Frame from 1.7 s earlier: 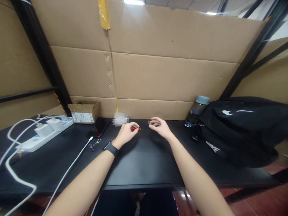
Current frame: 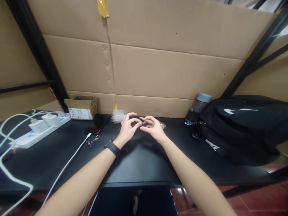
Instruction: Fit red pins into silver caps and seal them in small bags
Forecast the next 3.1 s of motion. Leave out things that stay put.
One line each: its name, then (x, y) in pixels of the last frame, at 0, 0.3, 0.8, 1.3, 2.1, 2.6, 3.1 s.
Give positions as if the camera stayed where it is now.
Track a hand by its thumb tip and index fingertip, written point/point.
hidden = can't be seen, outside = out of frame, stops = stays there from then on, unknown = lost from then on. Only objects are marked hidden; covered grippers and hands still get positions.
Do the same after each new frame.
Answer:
silver cap: (144, 121) (143, 122) (142, 126) (144, 129) (148, 131) stops
red pin: (138, 122) (140, 122) hidden hidden (149, 128) stops
left hand: (141, 123)/(141, 123) (140, 122)/(140, 123) (140, 122)/(142, 121) (135, 125)/(136, 119) (124, 126)/(132, 123) (124, 126)/(126, 127) (125, 120)/(126, 122)
right hand: (141, 129)/(144, 121) (143, 123)/(142, 123) (144, 126)/(144, 126) (148, 125)/(147, 127) (161, 125)/(160, 124) stops

